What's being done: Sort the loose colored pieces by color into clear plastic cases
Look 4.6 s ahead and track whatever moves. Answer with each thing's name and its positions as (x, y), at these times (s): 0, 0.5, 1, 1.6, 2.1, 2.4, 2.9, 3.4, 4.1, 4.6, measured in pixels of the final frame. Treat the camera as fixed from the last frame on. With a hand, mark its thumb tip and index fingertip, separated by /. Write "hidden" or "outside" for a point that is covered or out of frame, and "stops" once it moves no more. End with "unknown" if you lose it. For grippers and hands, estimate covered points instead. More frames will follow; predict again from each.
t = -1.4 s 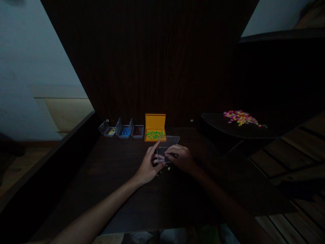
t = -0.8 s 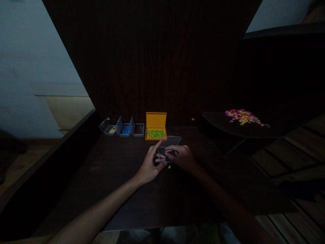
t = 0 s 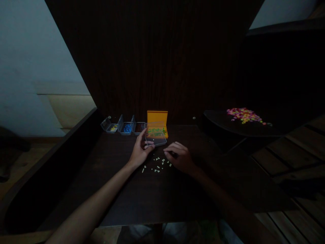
clear plastic case with hinged lid: (156, 138) (154, 137) (154, 137) (164, 145) (167, 147) (167, 147) (166, 147) (166, 147) (168, 149) (165, 146)
small pale bead: (153, 140) hidden hidden (162, 148) stops
left hand: (156, 146)/(147, 128) (153, 144)/(145, 128) (153, 144)/(145, 128) (163, 155)/(158, 137) (166, 158)/(162, 139) (166, 158)/(161, 139) (165, 158)/(160, 138) (165, 158)/(161, 139) (166, 159)/(162, 141) (164, 157)/(159, 138)
right hand: (166, 152)/(163, 152) (154, 167)/(151, 158) (159, 160)/(156, 156) (170, 148)/(167, 149) (168, 149)/(166, 152) (168, 150)/(166, 152) (168, 149)/(164, 149) (167, 149)/(165, 150) (168, 151)/(165, 152) (171, 147)/(166, 144)

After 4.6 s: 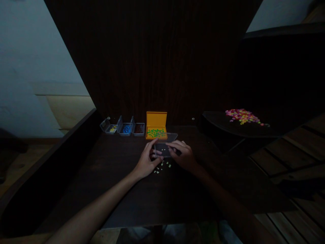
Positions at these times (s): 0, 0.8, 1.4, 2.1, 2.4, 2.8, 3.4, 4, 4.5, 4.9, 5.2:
clear plastic case with hinged lid: (165, 147) (156, 141) (156, 141) (157, 141) (163, 147) (167, 150) stops
small pale bead: (162, 150) (154, 143) (153, 143) (154, 144) (160, 149) (165, 154) (164, 153) stops
left hand: (163, 158)/(158, 139) (155, 150)/(149, 134) (155, 150)/(149, 134) (156, 150)/(149, 134) (162, 157)/(156, 139) (166, 162)/(161, 142) stops
right hand: (170, 148)/(165, 145) (168, 164)/(167, 165) (169, 166)/(165, 163) (167, 161)/(166, 163) (170, 149)/(168, 151) (170, 151)/(169, 152) (170, 151)/(168, 151) (170, 152)/(169, 152) (170, 152)/(169, 153) (170, 150)/(170, 152) (169, 154)/(170, 154)

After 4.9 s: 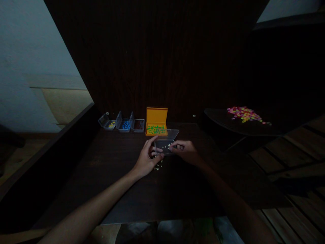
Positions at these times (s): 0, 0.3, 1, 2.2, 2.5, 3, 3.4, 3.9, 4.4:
clear plastic case with hinged lid: (165, 144) (166, 145) (156, 139) stops
small pale bead: (163, 147) (164, 148) (154, 140) hidden hidden hidden hidden hidden hidden
left hand: (164, 155)/(158, 136) (164, 157)/(160, 138) (154, 146)/(149, 131) stops
right hand: (170, 147)/(170, 149) (169, 151)/(170, 151) (165, 160)/(160, 156) (162, 160)/(160, 160) (163, 160)/(159, 158) (165, 158)/(162, 159) (165, 156)/(163, 156) (164, 158)/(162, 159) (163, 160)/(162, 160)

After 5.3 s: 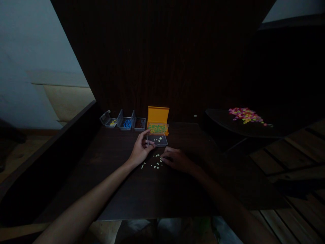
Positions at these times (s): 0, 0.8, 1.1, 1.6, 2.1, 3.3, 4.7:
clear plastic case with hinged lid: (157, 138) (165, 145) (166, 146) (167, 145) (160, 139) (161, 140) (168, 147)
left hand: (155, 146)/(150, 131) (163, 154)/(160, 138) (164, 155)/(160, 138) (165, 156)/(161, 138) (158, 148)/(153, 133) (160, 149)/(154, 134) (165, 156)/(162, 140)
right hand: (162, 160)/(160, 160) (170, 149)/(171, 150) (170, 150)/(170, 152) (170, 150)/(170, 150) (168, 159)/(165, 157) (165, 156)/(165, 157) (169, 147)/(169, 149)

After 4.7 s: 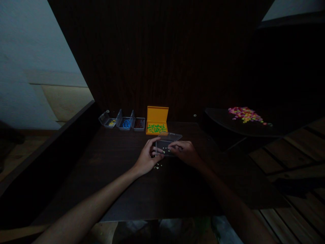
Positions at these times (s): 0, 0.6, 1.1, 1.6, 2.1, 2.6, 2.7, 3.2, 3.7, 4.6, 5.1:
clear plastic case with hinged lid: (167, 146) (167, 145) (162, 141) (156, 136) stops
left hand: (164, 155)/(161, 139) (164, 155)/(160, 138) (160, 150)/(154, 134) (154, 144)/(149, 130) stops
right hand: (169, 147)/(169, 149) (168, 149)/(167, 150) (173, 146)/(169, 145) (160, 158)/(157, 153) (158, 158)/(156, 155) (159, 156)/(154, 153) (159, 157)/(155, 153) (158, 158)/(153, 153) (157, 158)/(153, 154) (159, 157)/(155, 156) (163, 157)/(158, 156)

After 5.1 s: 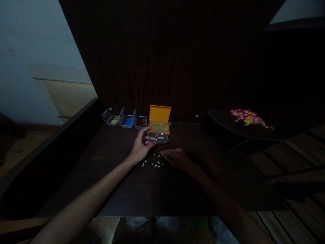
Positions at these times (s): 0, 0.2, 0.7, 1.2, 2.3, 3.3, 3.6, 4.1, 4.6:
clear plastic case with hinged lid: (158, 136) (158, 135) (158, 136) (158, 136) (159, 136) (158, 136) (162, 139) (171, 146) (170, 146)
left hand: (156, 143)/(151, 129) (156, 143)/(152, 129) (156, 143)/(152, 129) (156, 143)/(152, 129) (157, 144)/(152, 130) (157, 143)/(152, 129) (160, 147)/(156, 132) (167, 158)/(166, 138) (167, 157)/(165, 138)
right hand: (164, 156)/(159, 155) (165, 154)/(158, 153) (163, 155)/(160, 154) (159, 159)/(155, 154) (161, 156)/(159, 155) (164, 154)/(164, 155) (169, 147)/(168, 149) stops

